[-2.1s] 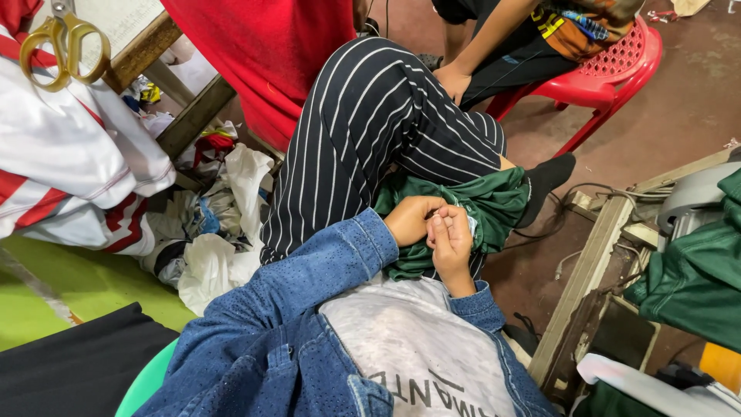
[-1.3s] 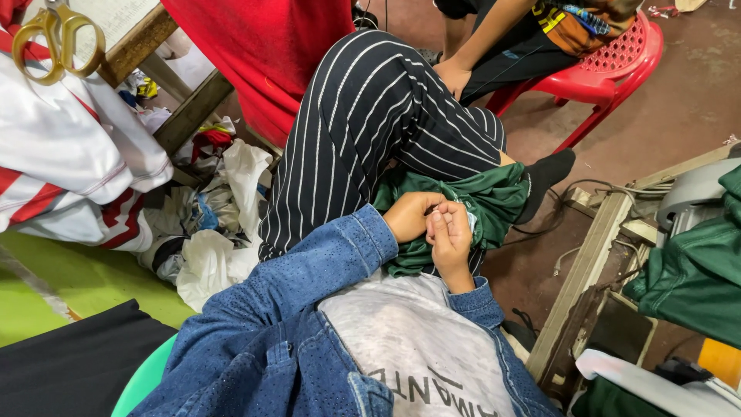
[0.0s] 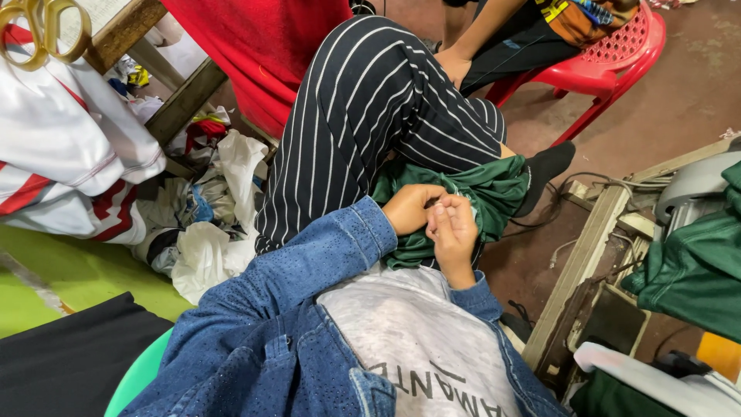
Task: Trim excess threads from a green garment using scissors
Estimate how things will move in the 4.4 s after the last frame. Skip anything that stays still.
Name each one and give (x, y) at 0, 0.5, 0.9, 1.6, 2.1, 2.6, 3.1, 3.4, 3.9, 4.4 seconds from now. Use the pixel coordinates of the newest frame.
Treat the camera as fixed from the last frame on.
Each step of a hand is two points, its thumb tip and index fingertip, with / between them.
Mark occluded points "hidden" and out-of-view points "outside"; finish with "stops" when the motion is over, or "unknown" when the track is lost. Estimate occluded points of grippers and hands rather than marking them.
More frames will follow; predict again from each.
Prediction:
right hand: (444, 207)/(442, 202) (489, 211)/(490, 208) (480, 214)/(479, 211) (475, 213)/(474, 210) stops

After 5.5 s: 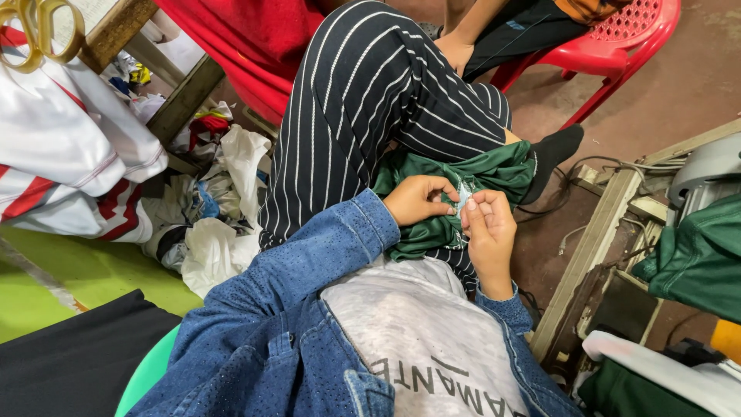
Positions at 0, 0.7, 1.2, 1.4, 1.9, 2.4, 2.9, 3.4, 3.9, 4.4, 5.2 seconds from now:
right hand: (473, 200)/(473, 198) (473, 200)/(473, 198) (473, 200)/(472, 197) (473, 200)/(472, 198) (474, 200)/(473, 198) (474, 200)/(473, 199) (473, 200)/(472, 199) (474, 201)/(473, 199) (495, 202)/(497, 198) (510, 200)/(513, 198) (501, 200)/(503, 197)

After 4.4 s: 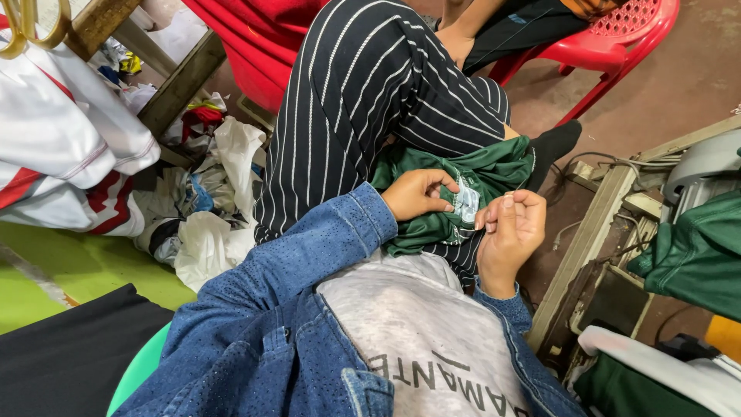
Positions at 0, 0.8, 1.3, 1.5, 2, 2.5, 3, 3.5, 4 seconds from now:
right hand: (510, 196)/(512, 193) (500, 195)/(503, 193) stops

